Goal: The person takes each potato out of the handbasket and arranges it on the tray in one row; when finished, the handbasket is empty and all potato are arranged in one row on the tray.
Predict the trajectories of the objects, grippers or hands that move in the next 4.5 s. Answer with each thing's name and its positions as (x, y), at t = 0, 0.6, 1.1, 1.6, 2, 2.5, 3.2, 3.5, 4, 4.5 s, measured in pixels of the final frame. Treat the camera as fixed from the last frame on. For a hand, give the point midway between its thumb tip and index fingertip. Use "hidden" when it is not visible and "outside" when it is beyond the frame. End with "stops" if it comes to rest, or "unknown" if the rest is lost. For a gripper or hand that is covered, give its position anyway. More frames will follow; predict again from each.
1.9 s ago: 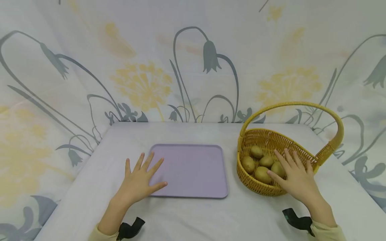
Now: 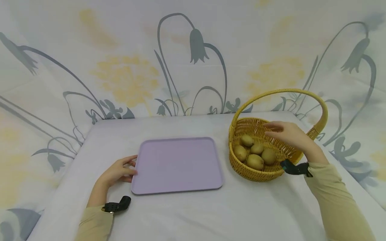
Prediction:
small yellow potato: (247, 141) (247, 141) (247, 141) (243, 143) (245, 138) (249, 136) (231, 148) (222, 149) (206, 149) (189, 145)
right hand: (264, 128) (251, 127) (249, 137) (243, 141) (246, 135) (250, 133) (234, 143) (226, 144) (211, 143) (194, 140)

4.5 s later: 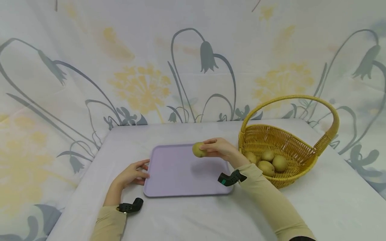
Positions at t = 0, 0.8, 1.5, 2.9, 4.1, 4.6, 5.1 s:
small yellow potato: (200, 149) (179, 148) (167, 155) (158, 158) stops
right hand: (203, 145) (181, 146) (168, 153) (160, 155) (185, 144) (199, 144) (216, 146)

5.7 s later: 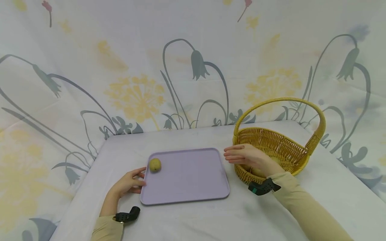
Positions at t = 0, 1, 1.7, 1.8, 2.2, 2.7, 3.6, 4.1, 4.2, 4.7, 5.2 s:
oval yellow potato: (262, 158) (262, 158) (262, 158) (262, 158) (262, 158) (261, 158) (257, 151) (252, 149) (251, 149) (248, 151) (244, 154)
right hand: (228, 151) (253, 135) (260, 135) (260, 136) (260, 144) (260, 153) (256, 146) (250, 145) (250, 145) (248, 147) (244, 149)

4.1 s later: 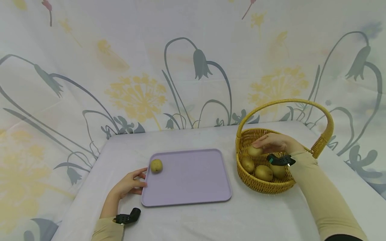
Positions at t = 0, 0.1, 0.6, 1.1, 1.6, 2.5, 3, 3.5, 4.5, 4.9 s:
oval yellow potato: (255, 151) (254, 151) (251, 153) (247, 157) (241, 159) (224, 162) (213, 161) (201, 162) (183, 162) (175, 165)
right hand: (254, 146) (253, 147) (251, 149) (247, 151) (240, 154) (223, 156) (213, 156) (201, 157) (184, 157) (176, 160)

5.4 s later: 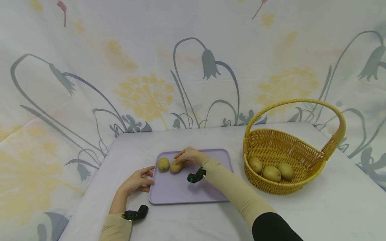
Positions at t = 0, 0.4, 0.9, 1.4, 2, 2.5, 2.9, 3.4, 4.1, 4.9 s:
right hand: (176, 161) (174, 161) (175, 159) (185, 154) (200, 148) (222, 148) (244, 153) (257, 145) (255, 155) (253, 160)

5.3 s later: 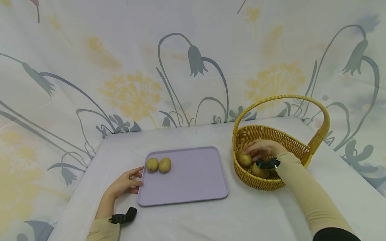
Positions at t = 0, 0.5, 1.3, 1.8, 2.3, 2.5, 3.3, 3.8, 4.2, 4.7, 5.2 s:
large yellow potato: (244, 159) (245, 148) (246, 146) (241, 152) (233, 157) (230, 157) (214, 158) (205, 158) (196, 155) (189, 154) (184, 159)
right hand: (244, 152) (248, 142) (248, 140) (242, 145) (234, 149) (231, 150) (215, 151) (207, 150) (199, 148) (192, 147) (187, 153)

